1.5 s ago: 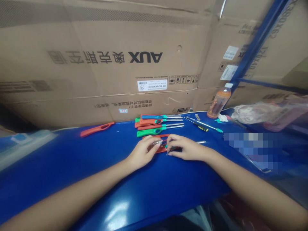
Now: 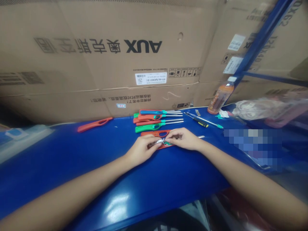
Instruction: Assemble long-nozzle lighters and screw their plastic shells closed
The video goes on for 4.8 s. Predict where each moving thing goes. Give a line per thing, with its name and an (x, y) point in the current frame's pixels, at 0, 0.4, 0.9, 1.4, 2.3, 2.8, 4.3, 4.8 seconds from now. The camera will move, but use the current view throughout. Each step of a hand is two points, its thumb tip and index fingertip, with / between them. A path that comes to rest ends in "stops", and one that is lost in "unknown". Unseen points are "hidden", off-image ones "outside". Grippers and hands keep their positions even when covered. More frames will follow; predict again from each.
left hand: (161, 144)/(165, 142) (161, 145)/(165, 144) (161, 146)/(166, 145) (161, 145)/(165, 144) (162, 145)/(165, 145) (162, 145)/(165, 145) (156, 148)/(156, 148) (156, 148)/(156, 150)
right hand: (165, 141)/(165, 142) (165, 142)/(165, 144) (165, 142)/(165, 144) (163, 143)/(165, 144) (164, 142)/(165, 143) (164, 142)/(165, 144) (165, 148)/(161, 144) (165, 149)/(161, 144)

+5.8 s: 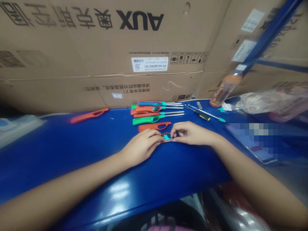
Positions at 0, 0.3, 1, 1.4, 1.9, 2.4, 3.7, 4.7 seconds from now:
left hand: (160, 143)/(165, 142) (159, 143)/(167, 142) (157, 143)/(167, 141) (158, 143)/(168, 141) (157, 143)/(167, 141) (158, 143)/(167, 142) (158, 143)/(168, 141) (150, 144)/(153, 141)
right hand: (173, 140)/(171, 139) (175, 140)/(173, 141) (173, 138)/(175, 138) (174, 139)/(174, 139) (175, 134)/(177, 135) (175, 136)/(178, 138) (172, 140)/(175, 137) (171, 131)/(171, 131)

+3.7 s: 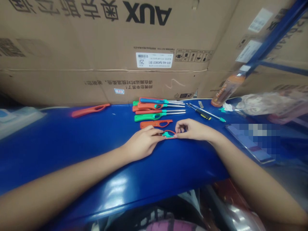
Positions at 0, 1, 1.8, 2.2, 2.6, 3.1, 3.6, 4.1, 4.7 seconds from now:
red plastic lighter shell half: (155, 124) (155, 124) (169, 121) (169, 124) stops
left hand: (160, 139)/(169, 138) (152, 141)/(155, 138) (152, 140)/(155, 136) (156, 140)/(160, 137) (156, 138)/(162, 135) (156, 138)/(161, 135) (156, 137)/(160, 136) (155, 139)/(158, 135) (158, 143)/(166, 138)
right hand: (174, 137)/(177, 134) (172, 129)/(172, 129) (178, 122)/(175, 118) (176, 139)/(169, 130) (173, 140)/(166, 134) (171, 137)/(166, 135) (171, 136)/(166, 134) (178, 127)/(172, 117) (176, 128)/(171, 119)

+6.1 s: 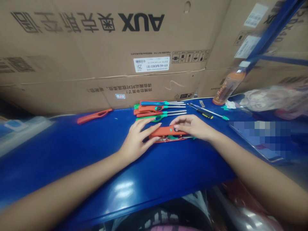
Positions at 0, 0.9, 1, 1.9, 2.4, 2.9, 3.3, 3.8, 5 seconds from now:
red long-nozzle lighter: (169, 139) (167, 139) (167, 139) (168, 139) (167, 139) (165, 138) (169, 131) (165, 128) (163, 134)
red plastic lighter shell half: (166, 131) (162, 137) (162, 137) (163, 138) (163, 138) (160, 138) (162, 131) (159, 128) (156, 134)
left hand: (158, 138)/(162, 125) (156, 143)/(159, 135) (156, 143)/(159, 135) (157, 142)/(160, 136) (157, 144)/(160, 136) (158, 142)/(159, 139) (154, 137)/(155, 135) (155, 132)/(154, 136) (156, 139)/(158, 136)
right hand: (173, 128)/(171, 126) (171, 142)/(168, 135) (170, 142)/(167, 135) (171, 142)/(168, 136) (170, 143)/(168, 135) (169, 141)/(169, 142) (177, 132)/(177, 130) (175, 131)/(173, 124) (172, 137)/(168, 133)

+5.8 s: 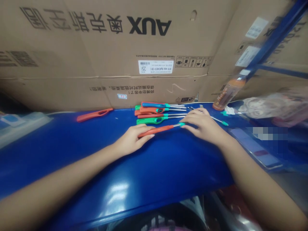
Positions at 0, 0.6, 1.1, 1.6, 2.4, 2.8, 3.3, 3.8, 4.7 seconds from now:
red long-nozzle lighter: (163, 129) (163, 133) (161, 137) (165, 130) (168, 137) (168, 136) (171, 138) (167, 138) (172, 138)
red plastic lighter shell half: (157, 130) (158, 133) (157, 138) (159, 131) (163, 138) (163, 137) (165, 138) (162, 139) (167, 139)
black and yellow screwdriver: (193, 110) (193, 110) (193, 110) (193, 110) (193, 110) (202, 109) (211, 109) (135, 107) (168, 101)
left hand: (153, 136)/(158, 129) (152, 138)/(158, 130) (155, 144)/(160, 138) (152, 124)/(155, 129) (156, 143)/(158, 136) (155, 141)/(158, 132) (155, 141)/(158, 135) (159, 147)/(159, 138) (155, 132)/(158, 130)
right hand: (183, 126)/(181, 125) (176, 132)/(175, 132) (173, 137)/(171, 136) (176, 132)/(178, 135) (178, 134)/(180, 135) (186, 125)/(186, 120) (205, 109)/(206, 110) (131, 106)/(135, 113) (172, 91)/(170, 98)

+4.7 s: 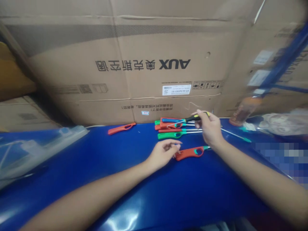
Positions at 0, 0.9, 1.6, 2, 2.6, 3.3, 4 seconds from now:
black and yellow screwdriver: (193, 117) (202, 132) (199, 132) (199, 132) (202, 132) (203, 134) (199, 126)
left hand: (182, 145)/(182, 144) (182, 144)/(183, 146) (175, 140)/(179, 139) (176, 140)/(179, 140) (180, 144)/(181, 144) (185, 150)/(183, 150) (186, 151)/(184, 152)
right hand: (196, 109)/(192, 115) (207, 123)/(203, 128) (205, 123)/(200, 128) (206, 122)/(200, 127) (208, 120)/(203, 127) (207, 121)/(204, 128) (193, 129)/(192, 105)

